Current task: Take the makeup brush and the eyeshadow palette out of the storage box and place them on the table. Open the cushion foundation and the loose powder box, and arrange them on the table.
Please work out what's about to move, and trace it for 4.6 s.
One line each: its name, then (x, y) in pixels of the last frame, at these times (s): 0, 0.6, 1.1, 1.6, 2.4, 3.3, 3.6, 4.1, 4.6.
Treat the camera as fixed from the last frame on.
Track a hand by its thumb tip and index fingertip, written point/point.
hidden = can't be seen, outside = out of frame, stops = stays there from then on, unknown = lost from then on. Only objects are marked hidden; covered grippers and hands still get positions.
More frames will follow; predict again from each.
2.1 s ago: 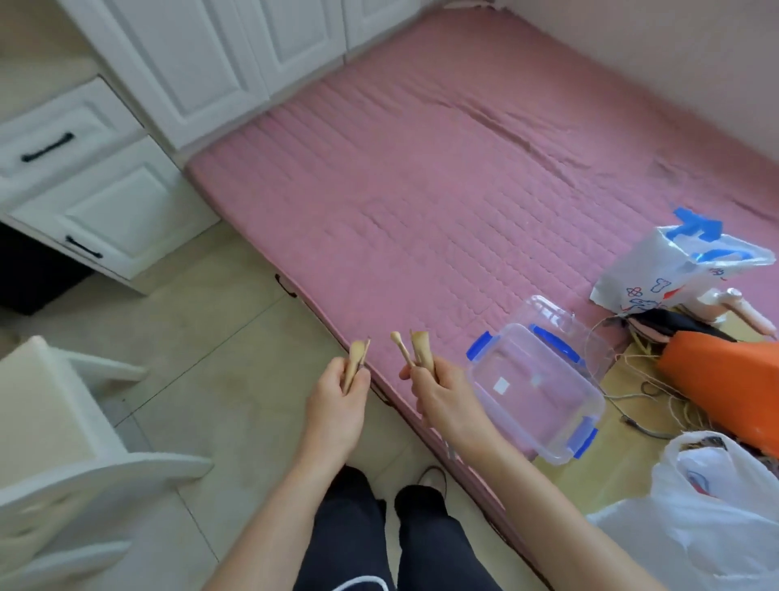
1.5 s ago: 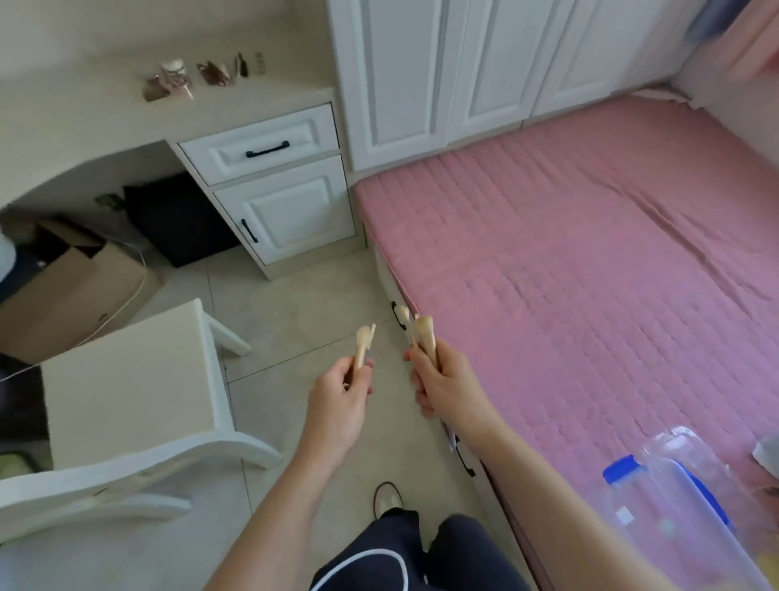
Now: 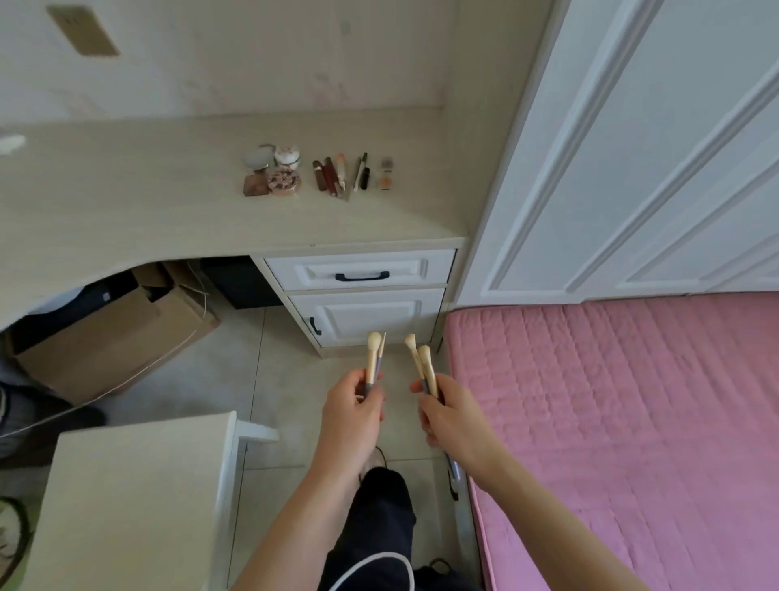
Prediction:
bunch of blue-handled makeup brushes: (372, 368) (343, 233) (365, 176) (391, 177) (412, 168) (419, 171) stops
bunch of blue-handled makeup brushes: (428, 378) (397, 243) (408, 188) (426, 187) (432, 187) (433, 185) (429, 166) (432, 176) (432, 176)
left hand: (376, 386)/(387, 371) (345, 241)/(350, 243) (369, 176)/(373, 182) (388, 185)/(395, 184) (413, 171)/(417, 171) (408, 167)/(413, 167) (391, 154)/(397, 153) (327, 153)/(335, 153) (247, 162)/(254, 160)
right hand: (426, 398)/(411, 390) (392, 245)/(377, 238) (403, 183)/(392, 183) (419, 176)/(412, 178) (428, 166)/(427, 169) (437, 174)/(438, 174) (426, 158)/(431, 161) (365, 152)/(367, 149) (294, 163)/(296, 153)

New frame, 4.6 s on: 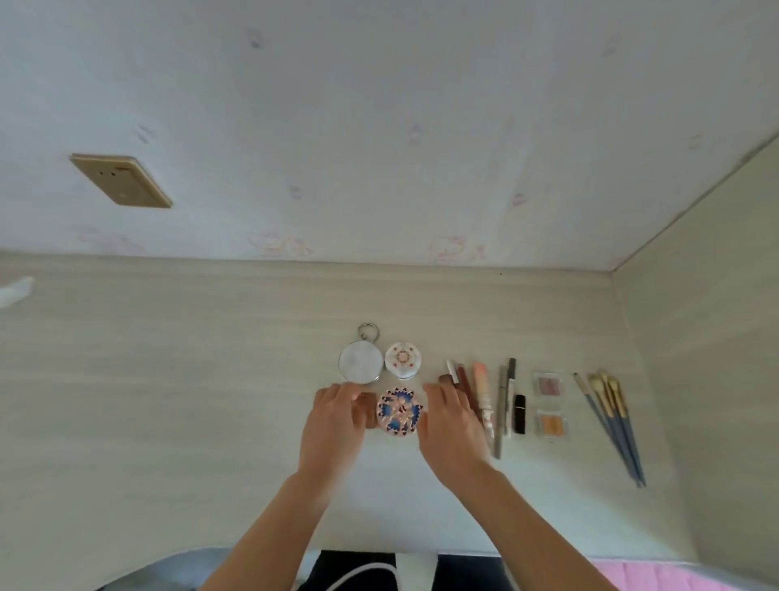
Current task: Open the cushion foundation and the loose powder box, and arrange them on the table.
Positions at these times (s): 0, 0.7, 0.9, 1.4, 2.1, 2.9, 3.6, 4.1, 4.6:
round silver cushion compact: (360, 362) (360, 362) (359, 362) (352, 367) (256, 356) (207, 344) (191, 385) (138, 469) (125, 464)
left hand: (353, 402)/(361, 390) (351, 365)/(342, 341) (354, 366)/(343, 344) (343, 368)/(337, 357) (245, 347)/(249, 339) (197, 359)/(209, 329) (189, 401)/(195, 370) (127, 502)/(150, 439) (123, 497)/(136, 433)
right hand: (424, 410)/(424, 383) (362, 374)/(385, 339) (363, 376)/(384, 344) (367, 368)/(373, 353) (279, 346)/(280, 340) (224, 337)/(226, 330) (192, 392)/(207, 359) (143, 477)/(158, 439) (128, 473)/(140, 435)

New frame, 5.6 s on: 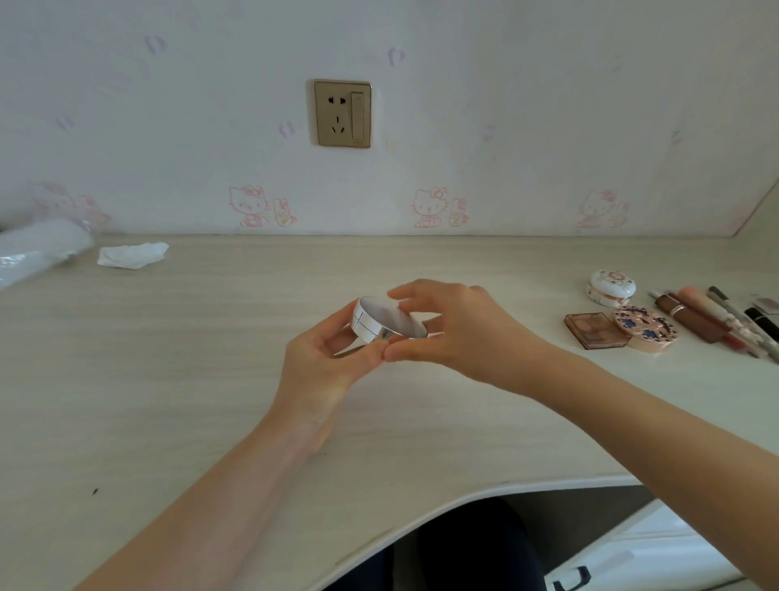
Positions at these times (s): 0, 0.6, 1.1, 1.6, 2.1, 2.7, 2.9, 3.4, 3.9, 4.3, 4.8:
round silver cushion compact: (388, 324) (399, 333) (408, 344) (414, 368) (409, 370) (410, 365) (407, 360) (402, 353) (402, 352) (376, 316) (342, 271)
left hand: (395, 349)/(380, 303) (407, 371)/(386, 314) (413, 382)/(407, 318) (413, 402)/(405, 314) (412, 392)/(386, 316) (412, 388)/(377, 314) (406, 386)/(373, 344) (408, 378)/(392, 343) (404, 376)/(396, 331) (376, 332)/(365, 296) (341, 282)/(334, 263)
right hand: (378, 355)/(381, 293) (406, 319)/(390, 296) (414, 326)/(400, 305) (422, 352)/(404, 329) (414, 360)/(404, 332) (413, 319)/(400, 319) (411, 316)/(397, 318) (420, 323)/(423, 298) (409, 372)/(410, 340) (382, 329)/(385, 294) (347, 279)/(349, 258)

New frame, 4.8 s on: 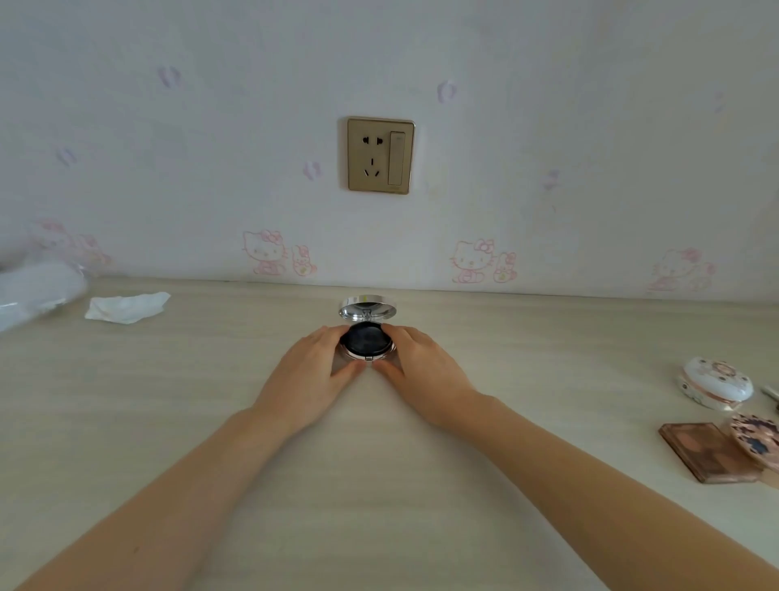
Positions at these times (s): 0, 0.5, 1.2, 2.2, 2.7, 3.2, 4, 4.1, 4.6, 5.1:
round silver cushion compact: (366, 339) (358, 321) stops
rose-gold compact with blue pattern: (758, 441) (758, 441) hidden (739, 435) (746, 430) outside (526, 423) (500, 425) (440, 428) (443, 440)
left hand: (366, 357)/(358, 329) (356, 337)/(349, 310) (404, 410)/(406, 370) (755, 429)/(713, 432) (761, 436)/(740, 430) outside/(777, 404) (540, 439)/(537, 425) (508, 442)/(522, 444) (453, 477)/(436, 425) (453, 513)/(436, 437)
right hand: (374, 352)/(377, 323) (364, 335)/(368, 307) (491, 407)/(486, 360) (772, 446)/outside (772, 459)/outside outside (561, 485)/(544, 415) (534, 479)/(513, 425) (462, 495)/(442, 432) (464, 522)/(428, 423)

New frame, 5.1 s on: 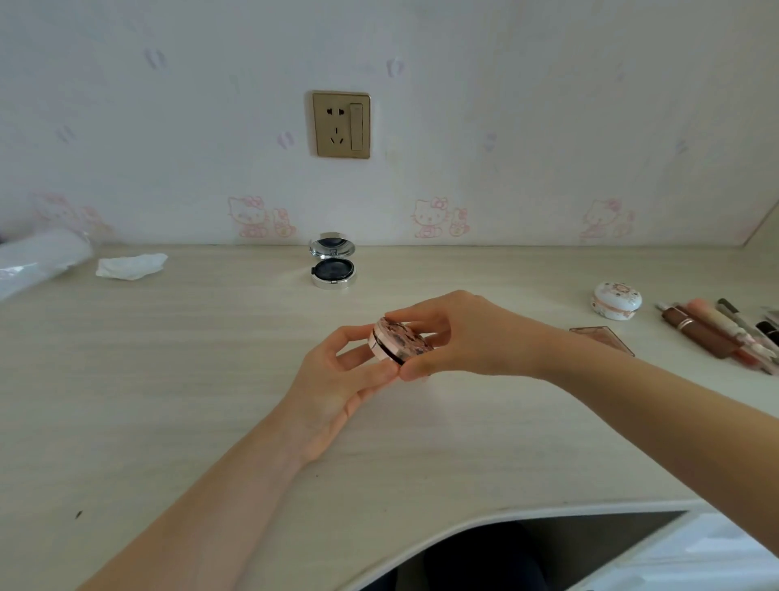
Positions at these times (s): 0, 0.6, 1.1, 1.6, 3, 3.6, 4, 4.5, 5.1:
rose-gold compact with blue pattern: (398, 345) (408, 365) (402, 373) (401, 370) (403, 369) (410, 316) (402, 286) (393, 275) (392, 273)
left hand: (395, 373)/(388, 334) (414, 402)/(405, 346) (405, 390)/(399, 349) (402, 389)/(385, 347) (404, 399)/(396, 360) (415, 330)/(406, 320) (400, 296)/(390, 290) (375, 282)/(382, 272) (372, 284)/(380, 266)
right hand: (401, 374)/(379, 319) (409, 383)/(382, 347) (404, 366)/(385, 351) (408, 321)/(401, 337) (403, 392)/(413, 341) (418, 328)/(414, 307) (408, 294)/(405, 282) (400, 284)/(397, 272) (404, 284)/(404, 261)

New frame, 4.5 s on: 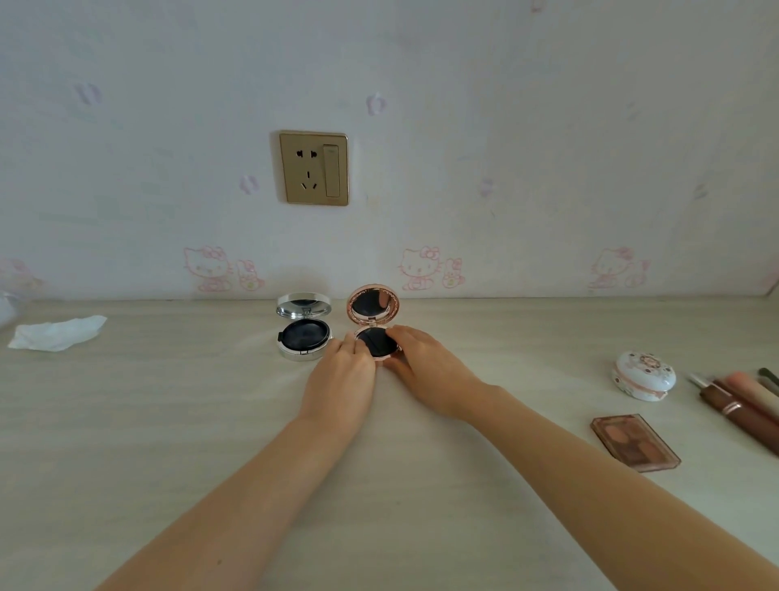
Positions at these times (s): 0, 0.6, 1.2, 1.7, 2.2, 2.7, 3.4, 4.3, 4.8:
white patterned loose powder box: (644, 375) (644, 375) (644, 375) (644, 375) (641, 374) (652, 378) (585, 425) (427, 460) (419, 480)
left hand: (354, 352)/(363, 336) (350, 355)/(361, 330) (492, 420)/(483, 397) (628, 400)/(607, 380) (633, 358)/(603, 369) (651, 382)/(642, 370) (566, 403)/(556, 408) (423, 465)/(426, 446) (434, 529)/(419, 456)
right hand: (384, 354)/(381, 337) (389, 355)/(389, 324) (564, 413)/(551, 367) (685, 393)/(678, 360) (671, 357)/(664, 371) (651, 377)/(662, 361) (600, 440)/(586, 390) (430, 469)/(413, 413) (431, 509)/(402, 437)

